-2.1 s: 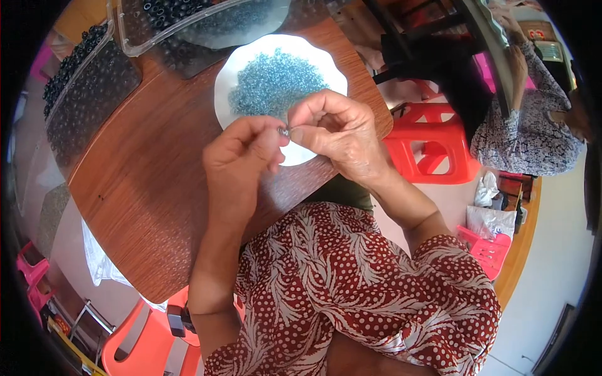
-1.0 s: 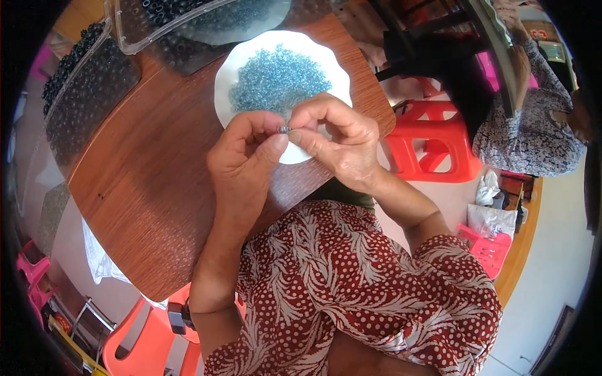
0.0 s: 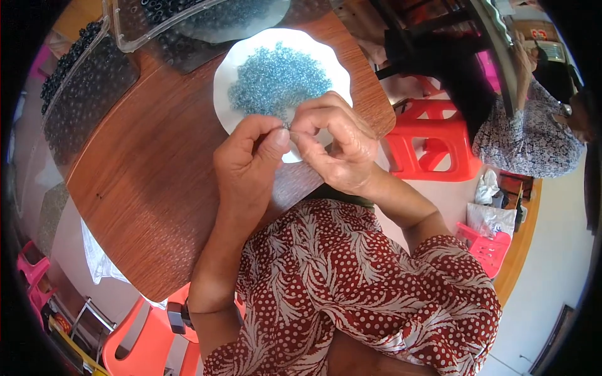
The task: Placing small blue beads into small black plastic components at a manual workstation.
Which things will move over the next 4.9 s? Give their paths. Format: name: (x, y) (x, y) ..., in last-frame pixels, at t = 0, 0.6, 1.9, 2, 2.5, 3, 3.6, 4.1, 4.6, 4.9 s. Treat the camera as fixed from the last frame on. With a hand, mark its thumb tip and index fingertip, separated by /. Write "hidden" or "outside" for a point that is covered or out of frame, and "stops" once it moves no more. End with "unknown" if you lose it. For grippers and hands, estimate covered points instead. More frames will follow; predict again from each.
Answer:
small blue spring-like bead: (286, 125) (285, 130) (288, 132) (288, 131) (286, 131) (298, 118) hidden hidden hidden hidden
left hand: (284, 133)/(283, 132) (284, 135)/(278, 129) (282, 131)/(282, 128) (280, 130)/(282, 130) (273, 125)/(281, 143) (278, 130)/(279, 121) (201, 126)/(199, 104) outside (206, 6)/(202, 4) outside
right hand: (301, 132)/(303, 125) (298, 139)/(299, 124) (297, 139)/(300, 126) (297, 137)/(302, 127) (297, 138)/(292, 115) (306, 126)/(304, 107) (296, 120)/(299, 115) (338, 112)/(340, 102) (335, 106)/(338, 96) (342, 107)/(342, 98)

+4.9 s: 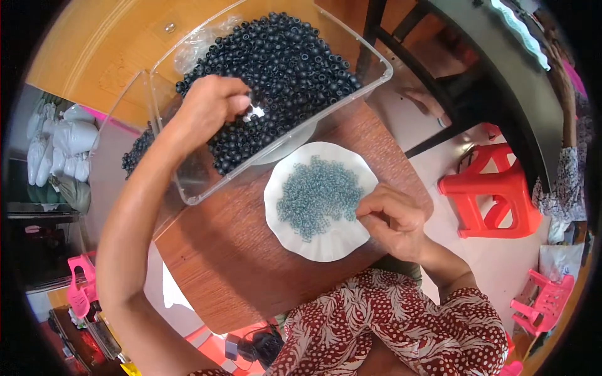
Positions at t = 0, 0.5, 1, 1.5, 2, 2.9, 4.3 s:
small blue spring-like bead: hidden hidden hidden (329, 239) (311, 249) (312, 248) (286, 237)
round black plastic shell: (249, 97) (293, 235) (299, 240) (299, 245) (309, 242) (312, 248) (285, 236)
left hand: (246, 105)/(242, 104) (295, 249)/(297, 230) (303, 248)/(306, 226) (297, 252)/(298, 230) (308, 249)/(306, 234) (309, 250)/(315, 240) (281, 241)/(288, 230)
right hand: (367, 216)/(363, 213) (325, 240)/(301, 232) (335, 247)/(310, 243) (334, 245)/(330, 236) (319, 253)/(313, 247) (317, 238)/(318, 228) (263, 221)/(257, 213)

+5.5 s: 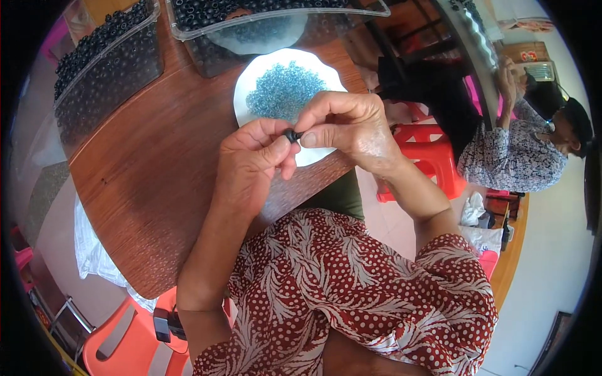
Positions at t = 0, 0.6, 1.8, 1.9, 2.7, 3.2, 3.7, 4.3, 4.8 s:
left hand: (284, 138)/(289, 127) (293, 146)/(293, 132) (297, 148)/(298, 137) (297, 152)/(296, 141) unknown
right hand: (304, 138)/(302, 128) (309, 147)/(304, 132) (313, 150)/(299, 128) (329, 148)/(317, 126) (329, 143)/(323, 138) (299, 127)/(298, 121) (310, 126)/(311, 119) (327, 118)/(328, 108) (336, 129)/(339, 120)

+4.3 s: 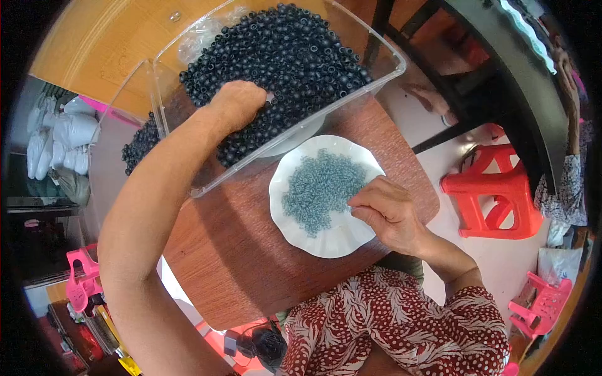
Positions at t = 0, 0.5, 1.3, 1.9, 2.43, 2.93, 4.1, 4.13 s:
round black plastic shell: hidden (240, 142) (297, 245) (300, 239) (303, 242) (311, 246) (284, 236) (287, 235)
small blue spring-like bead: hidden hidden (331, 249) (323, 247) (316, 250) (313, 254) (285, 235) (288, 235)
left hand: (245, 109)/(249, 107) (234, 141)/(247, 124) (293, 249)/(297, 229) (297, 244)/(297, 228) (304, 248)/(301, 233) (310, 255)/(309, 234) (279, 239)/(286, 225) (281, 238)/(287, 224)
right hand: (356, 212)/(354, 203) (359, 229)/(359, 223) (341, 255)/(338, 250) (332, 254)/(328, 248) (324, 254)/(321, 249) (319, 256)/(316, 244) (355, 213)/(354, 206) (355, 214)/(353, 206)

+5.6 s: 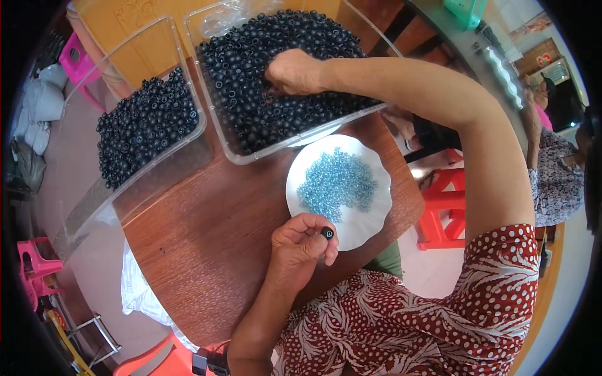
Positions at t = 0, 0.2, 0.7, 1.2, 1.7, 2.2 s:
small black plastic plunger: hidden hidden (364, 199) (359, 216) (344, 233) (345, 234)
right hand: (280, 85)/(280, 82) (281, 64)/(280, 65) (369, 202)/(353, 192) (360, 225)/(358, 212) (349, 239)/(352, 230) (348, 240)/(351, 232)

